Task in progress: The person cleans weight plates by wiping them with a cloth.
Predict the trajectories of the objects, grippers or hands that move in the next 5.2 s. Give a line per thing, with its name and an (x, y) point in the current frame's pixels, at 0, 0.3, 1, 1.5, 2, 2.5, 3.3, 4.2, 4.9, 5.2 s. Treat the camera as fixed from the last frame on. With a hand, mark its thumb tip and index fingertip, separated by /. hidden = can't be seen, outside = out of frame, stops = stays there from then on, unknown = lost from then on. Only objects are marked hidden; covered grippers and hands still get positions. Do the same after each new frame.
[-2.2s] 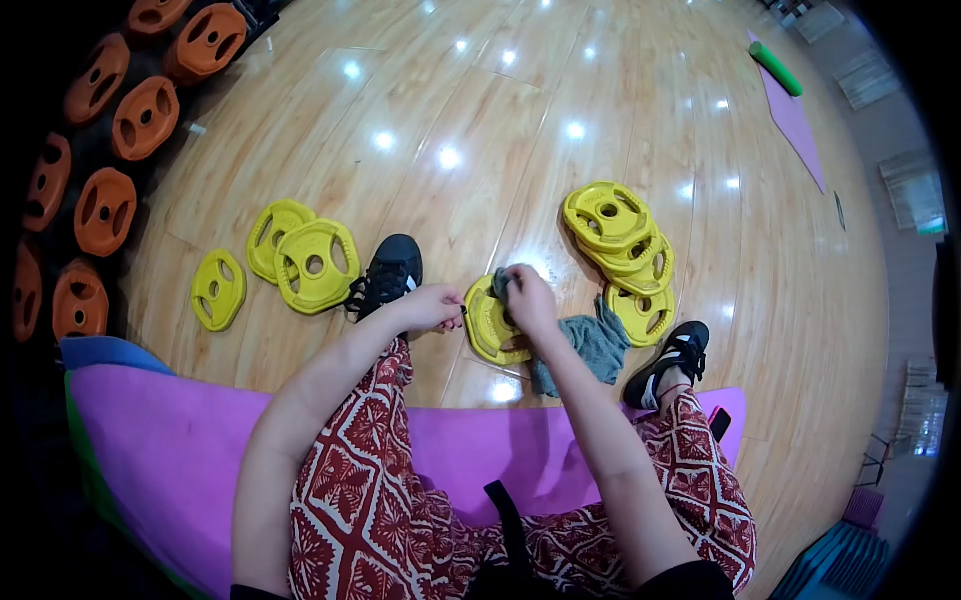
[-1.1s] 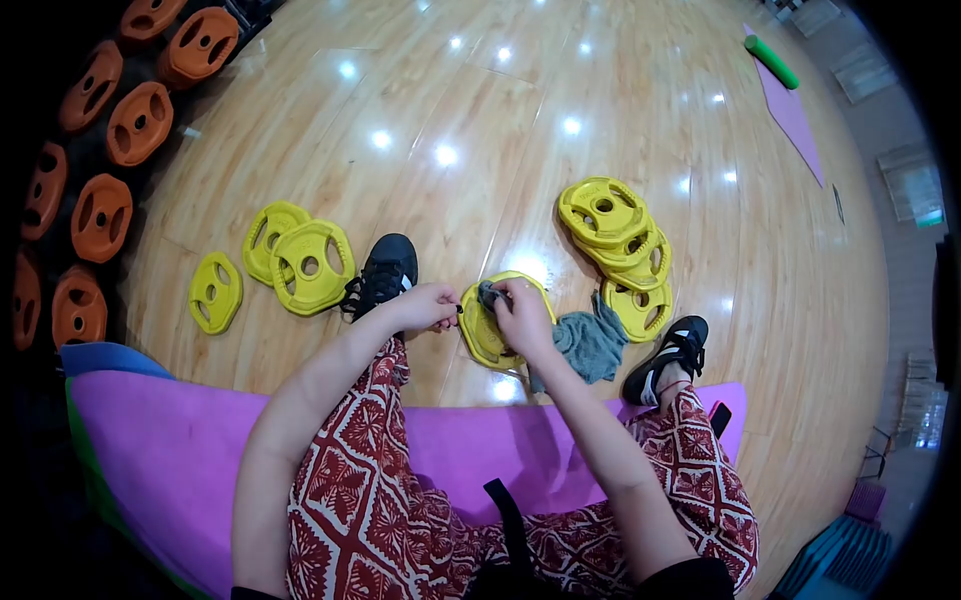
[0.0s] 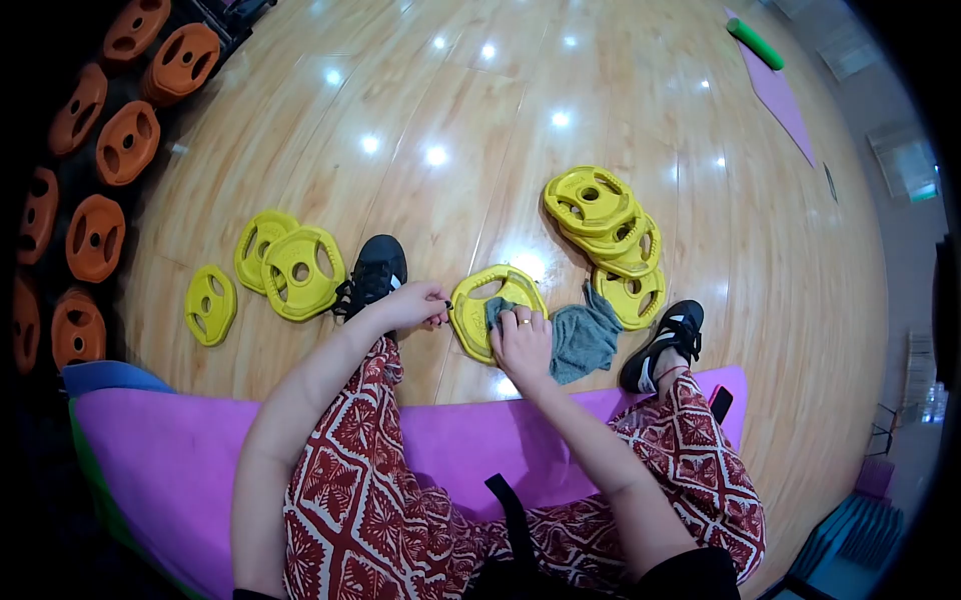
grey-green cloth: (580, 336) (570, 344) (560, 344) (595, 333) (562, 336) (552, 331) stops
left hand: (445, 305)/(447, 308) (447, 304)/(449, 306) (513, 306)/(514, 290) (491, 323)/(490, 311) (495, 276)/(494, 281) (465, 309)/(475, 283) (472, 323)/(484, 290) stops
right hand: (504, 325)/(510, 315) (522, 297)/(530, 288) (539, 309)/(546, 301) (526, 338)/(527, 329) (544, 293)/(546, 289) (528, 270)/(537, 267) (519, 278)/(529, 271) (527, 287)/(537, 280) (527, 284)/(538, 279) (522, 275)/(532, 272)

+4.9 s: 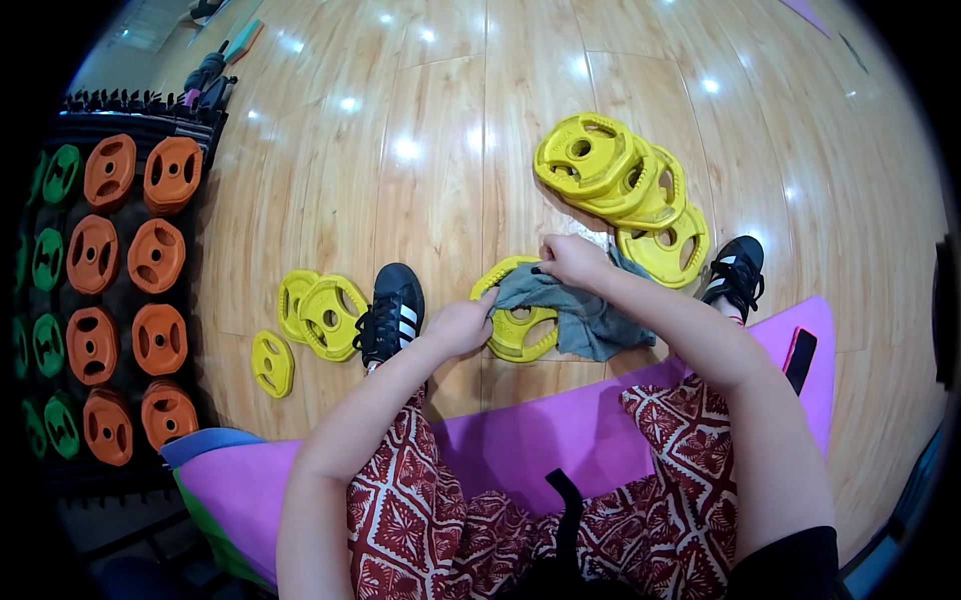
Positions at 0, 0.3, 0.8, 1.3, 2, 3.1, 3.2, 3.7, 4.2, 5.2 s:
grey-green cloth: (583, 315) (583, 314) (584, 315) (587, 315) (585, 310) (588, 326) (588, 328) (588, 327) (583, 323) (601, 300)
left hand: (485, 322)/(495, 290) (484, 322)/(496, 289) (484, 320)/(496, 290) (490, 325)/(494, 290) (500, 343)/(504, 290) (502, 349)/(522, 316) (500, 352)/(521, 319) (499, 333)/(510, 319) (489, 338)/(511, 320) (488, 334)/(511, 316)
right hand: (539, 269)/(552, 261) (531, 262)/(543, 254) (538, 268)/(551, 261) (536, 269)/(551, 261) (531, 256)/(546, 249) (549, 296)/(566, 280) (552, 307)/(571, 286) (538, 298)/(556, 275) (530, 284)/(545, 262) (521, 290)/(523, 285)

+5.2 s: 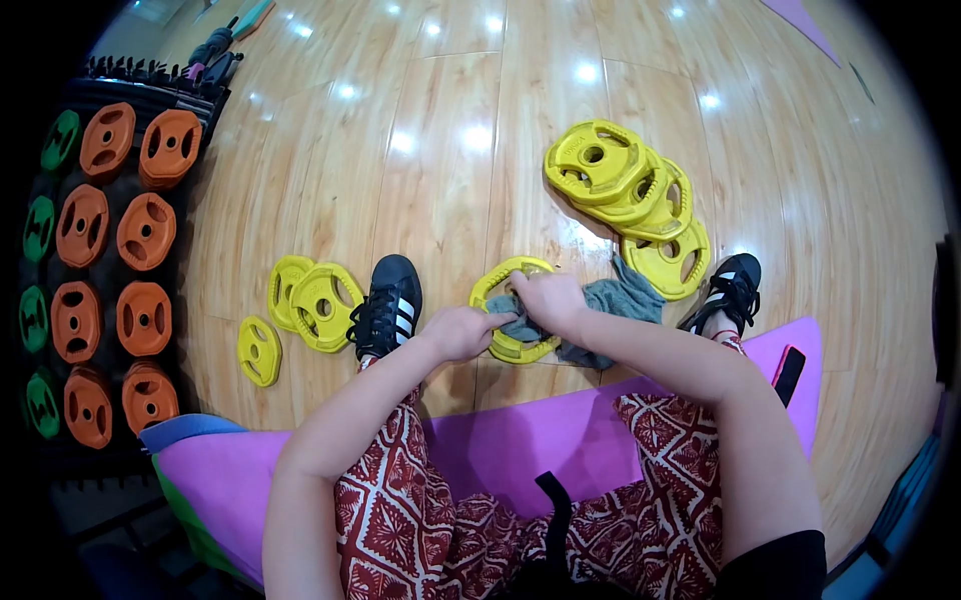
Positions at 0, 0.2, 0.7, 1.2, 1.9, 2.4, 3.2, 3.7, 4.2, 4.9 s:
grey-green cloth: (604, 306) (603, 308) (581, 333) (593, 309) (611, 299) (608, 310) (604, 312) (599, 320) (600, 323) (605, 317)
left hand: (489, 333)/(512, 317) (489, 334)/(512, 317) (486, 335)/(511, 318) (473, 318)/(487, 293) (476, 325)/(485, 298) stops
right hand: (525, 291)/(527, 286) (531, 293)/(532, 286) (555, 296)/(557, 289) (587, 250)/(588, 240) (541, 301)/(542, 293) (528, 281)/(537, 256) (523, 287)/(532, 255) (521, 278)/(528, 256) (528, 283)/(534, 250) (529, 287)/(540, 258)

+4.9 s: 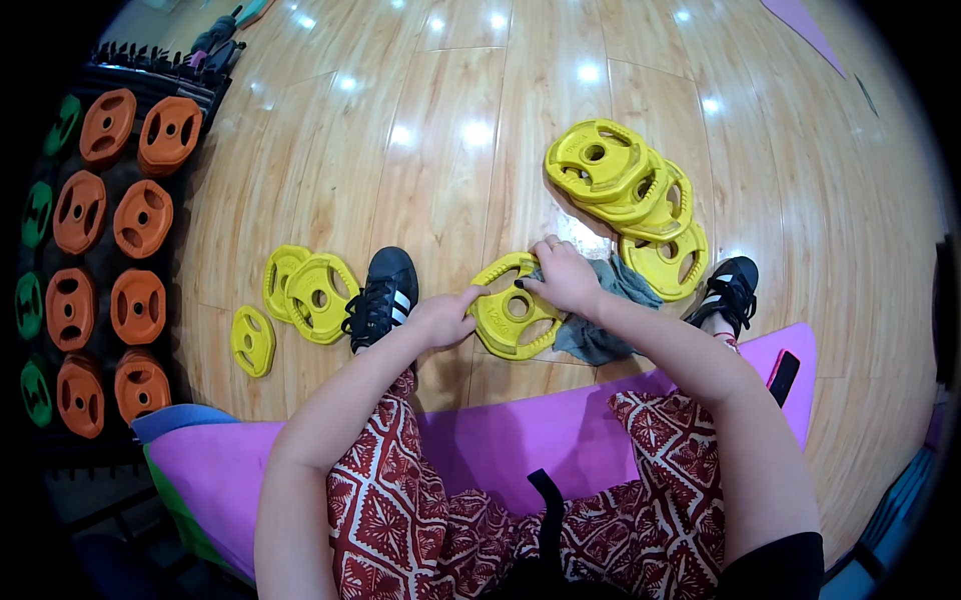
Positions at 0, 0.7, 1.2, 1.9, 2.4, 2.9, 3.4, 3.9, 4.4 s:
grey-green cloth: (602, 315) (599, 321) (601, 326) stops
right hand: (526, 284)/(538, 254) (547, 281)/(535, 251) (554, 283)/(553, 256) (552, 298)/(566, 276) (547, 281)/(566, 273) (539, 259)/(556, 256) (543, 266)/(562, 266) (555, 288)/(573, 285) (544, 271)/(561, 268)

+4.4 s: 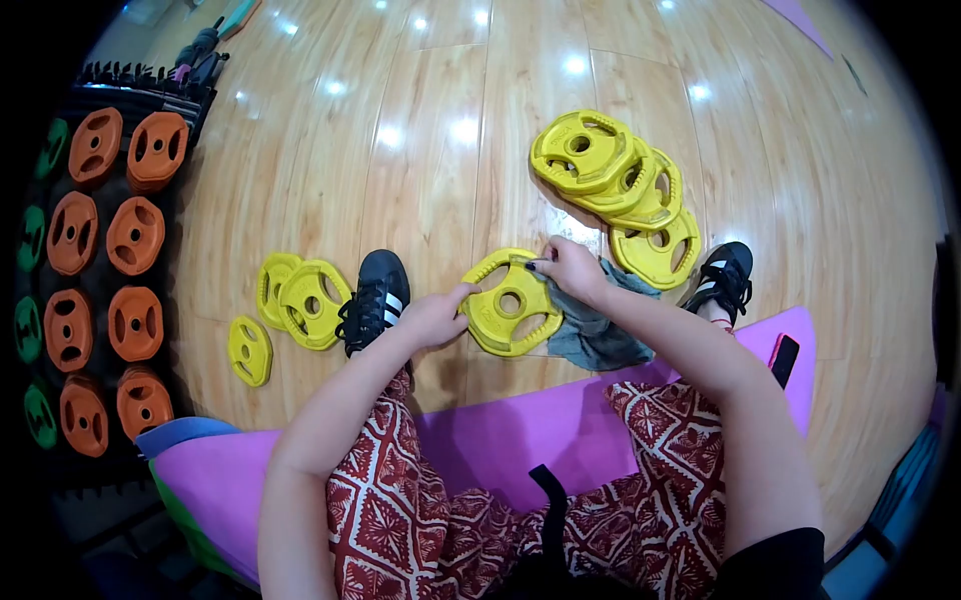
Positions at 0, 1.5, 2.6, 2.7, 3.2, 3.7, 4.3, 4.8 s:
right hand: (534, 265)/(551, 261) (548, 296)/(552, 281) (550, 305)/(548, 293) (549, 308)/(547, 296) (547, 307)/(544, 295) (524, 275)/(520, 266) (525, 287)/(521, 272) (522, 283)/(520, 290)

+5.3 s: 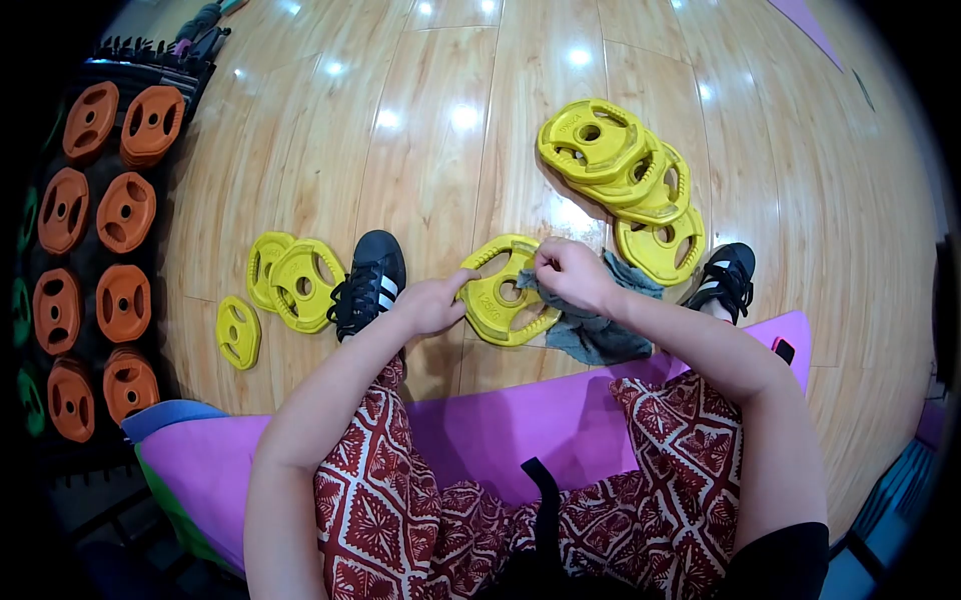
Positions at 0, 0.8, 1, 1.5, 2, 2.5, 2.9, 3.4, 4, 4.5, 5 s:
grey-green cloth: (596, 322) (603, 306) (598, 298) (593, 296) (589, 295) (584, 299) (585, 295) (592, 296) (583, 324) (576, 315) (572, 310)
left hand: (464, 305)/(474, 273) (466, 304)/(474, 273) (462, 305)/(470, 273) (453, 302)/(445, 296) (453, 301)/(443, 297) (454, 301)/(443, 298) (454, 300)/(443, 299) (454, 300)/(444, 297) (476, 298)/(470, 284) (482, 317)/(461, 318) (474, 284)/(458, 281)
right hand: (540, 274)/(544, 273) (519, 316)/(504, 281) (501, 307)/(488, 279) (502, 316)/(487, 300) (493, 299)/(485, 290) (495, 293)/(480, 280) (493, 297)/(480, 288) (510, 329)/(497, 317) (517, 274)/(506, 257) (581, 289)/(567, 277) (587, 287)/(576, 276)

